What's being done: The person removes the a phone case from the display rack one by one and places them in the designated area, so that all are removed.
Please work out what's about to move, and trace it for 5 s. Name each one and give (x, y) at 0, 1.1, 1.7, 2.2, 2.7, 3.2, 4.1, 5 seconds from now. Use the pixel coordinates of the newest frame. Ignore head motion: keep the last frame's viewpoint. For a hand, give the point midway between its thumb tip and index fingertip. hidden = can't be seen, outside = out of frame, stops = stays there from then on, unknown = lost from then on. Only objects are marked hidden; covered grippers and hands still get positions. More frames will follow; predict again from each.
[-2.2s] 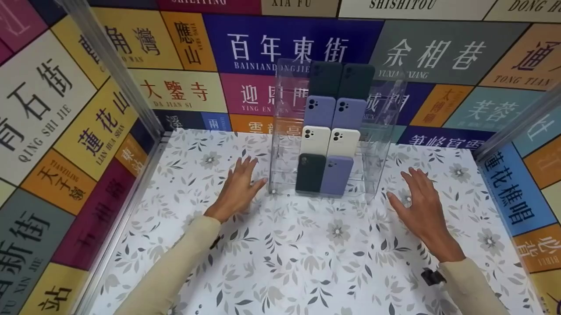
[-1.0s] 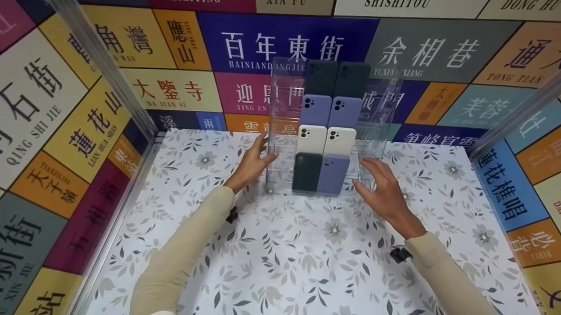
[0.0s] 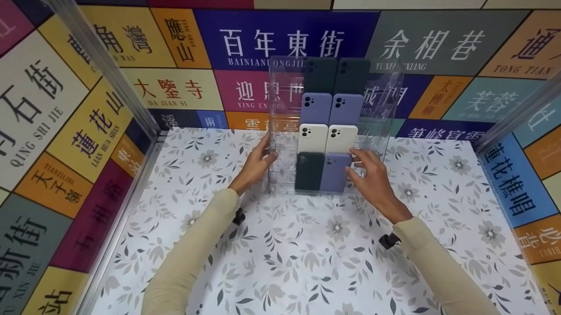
purple phone case: (335, 173) (338, 176) (323, 191) (317, 199) (303, 208) (289, 215) (271, 223) (270, 226)
right hand: (352, 155) (358, 162) (342, 175) (334, 181) (320, 187) (306, 191) (287, 197) (287, 200)

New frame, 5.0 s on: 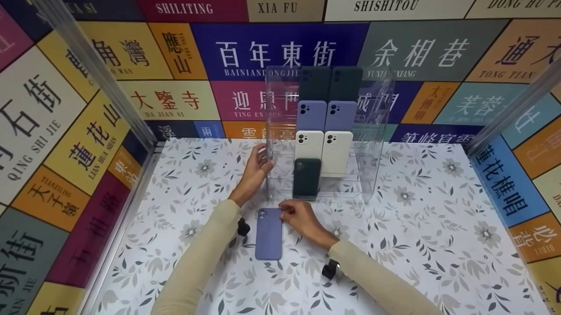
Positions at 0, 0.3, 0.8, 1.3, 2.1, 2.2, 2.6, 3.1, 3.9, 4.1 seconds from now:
right hand: (285, 206) (293, 204) (312, 198) (326, 189) (330, 167) (328, 166) (324, 162) (322, 162) (328, 161) (328, 165)

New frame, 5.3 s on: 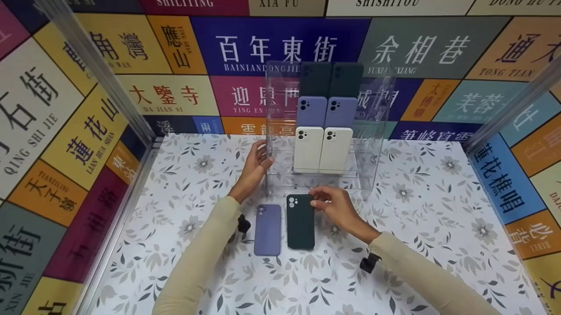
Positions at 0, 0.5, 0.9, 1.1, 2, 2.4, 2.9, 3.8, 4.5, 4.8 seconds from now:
dark green phone case: (300, 221) (296, 228) stops
right hand: (315, 195) (312, 201) (309, 204) (309, 204) (321, 196) (333, 187) (347, 175) (353, 139) stops

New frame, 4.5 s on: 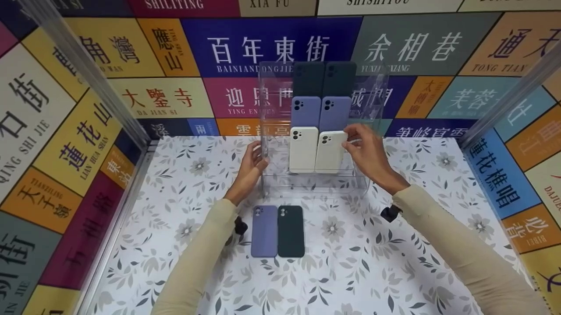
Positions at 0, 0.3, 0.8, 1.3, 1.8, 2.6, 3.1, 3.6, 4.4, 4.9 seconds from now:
white phone case: (330, 151) (332, 153) (338, 161) (336, 184) (333, 203) (324, 229) (319, 231) stops
right hand: (349, 134) (351, 136) (357, 144) (354, 166) (349, 182) (338, 203) (331, 205) (329, 206) (336, 193) (344, 179)

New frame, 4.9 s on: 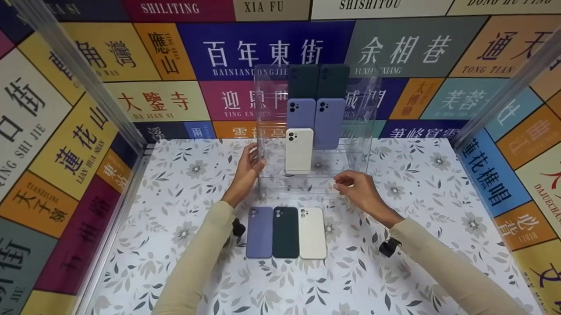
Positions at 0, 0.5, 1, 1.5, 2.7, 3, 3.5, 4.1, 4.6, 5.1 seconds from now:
white phone case: (299, 151) (299, 151) (299, 151) (299, 151) (297, 150) (299, 153) (313, 150) (325, 165) (334, 182) (341, 198)
right hand: (339, 179) (342, 162) (337, 150) (329, 146) (314, 133) (317, 137) (331, 134) (345, 149) (351, 165) (360, 179)

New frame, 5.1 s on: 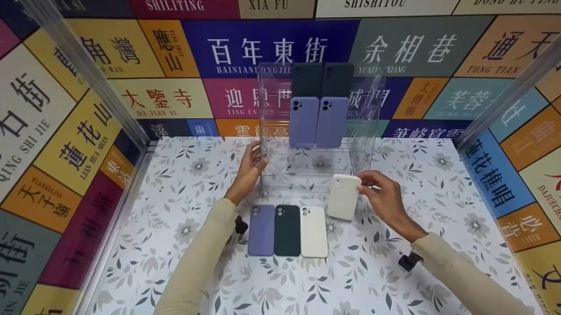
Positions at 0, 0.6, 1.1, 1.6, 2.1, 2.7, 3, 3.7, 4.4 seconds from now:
purple phone case: (261, 230) (261, 230) (261, 230) (258, 230) (251, 230) (246, 228) stops
dark green phone case: (288, 230) (288, 230) (288, 230) (284, 230) (276, 229) (269, 228) stops
white phone case: (314, 231) (314, 231) (314, 231) (310, 231) (302, 229) (295, 228) stops
white phone case: (344, 197) (345, 222) (340, 233) (337, 232) (328, 230) (322, 230) stops
right hand: (362, 178) (360, 195) (353, 207) (348, 206) (340, 204) (334, 205) (336, 198) (354, 162) (350, 120)

